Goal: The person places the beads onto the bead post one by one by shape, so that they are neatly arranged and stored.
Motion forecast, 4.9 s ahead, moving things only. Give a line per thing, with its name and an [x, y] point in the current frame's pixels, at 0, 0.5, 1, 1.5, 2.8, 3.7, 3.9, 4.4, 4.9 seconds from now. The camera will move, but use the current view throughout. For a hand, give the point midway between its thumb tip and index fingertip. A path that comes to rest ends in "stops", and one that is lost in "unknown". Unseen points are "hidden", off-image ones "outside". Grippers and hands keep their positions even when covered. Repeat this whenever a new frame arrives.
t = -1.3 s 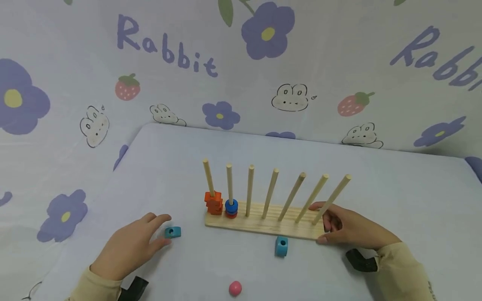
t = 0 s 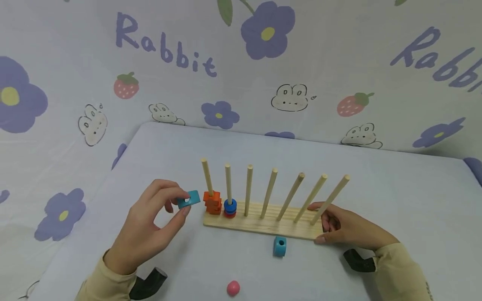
teal half-round bead: [189, 199] [228, 173] [250, 168] [253, 172] hidden [245, 214] stops
left hand: [199, 199] [234, 178] [253, 174] [258, 177] [255, 209] [217, 221] [208, 216] [221, 210] [215, 211]
right hand: [310, 217] [310, 217] [310, 217] [310, 217] [311, 218] [311, 217] [311, 217] [311, 217] [313, 233]

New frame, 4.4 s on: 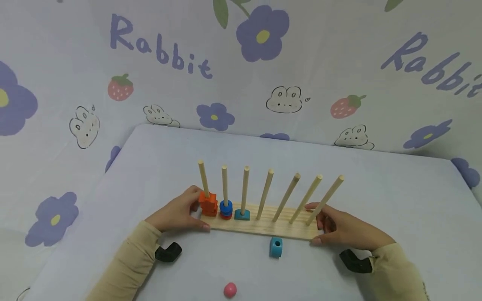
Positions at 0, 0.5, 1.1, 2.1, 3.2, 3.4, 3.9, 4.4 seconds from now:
teal half-round bead: [276, 245] [276, 245] [276, 245] [276, 249] [272, 239] [272, 233] [278, 195] [245, 168]
right hand: [307, 218] [308, 233] [274, 238] [274, 242] [271, 232] [273, 228] [277, 192] [252, 172]

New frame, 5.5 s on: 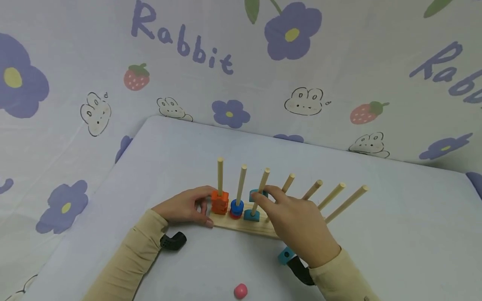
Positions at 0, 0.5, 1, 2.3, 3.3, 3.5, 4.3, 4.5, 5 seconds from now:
teal half-round bead: [258, 196] [253, 210] [251, 212] stops
teal half-round bead: [286, 255] [286, 255] [286, 255] [285, 259] [270, 226] [269, 217] [266, 168] [265, 168] [263, 173]
right hand: [265, 197] [258, 206] [258, 209] [288, 247] [265, 222] [263, 213] [269, 173] [267, 171] [265, 175]

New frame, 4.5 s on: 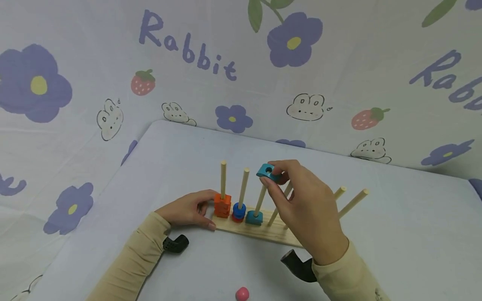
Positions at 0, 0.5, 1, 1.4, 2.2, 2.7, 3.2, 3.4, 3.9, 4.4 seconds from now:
teal half-round bead: [267, 171] [265, 176] [263, 188] [261, 198] [254, 211] stops
pink round bead: [242, 294] [242, 294] [242, 294] [242, 294] [242, 294] [242, 294] [242, 294] [242, 294] [241, 296] [257, 265]
right hand: [269, 174] [267, 179] [266, 186] [263, 194] [256, 209] [257, 213] [252, 219] [239, 249] [239, 284] [239, 266]

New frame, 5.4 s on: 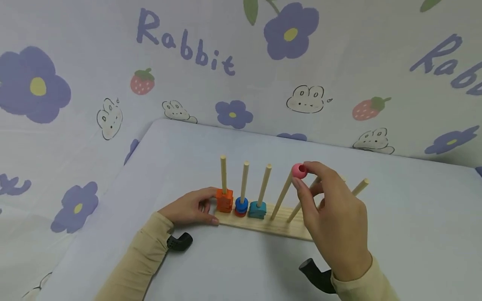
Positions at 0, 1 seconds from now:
right hand: [299, 171] [277, 197]

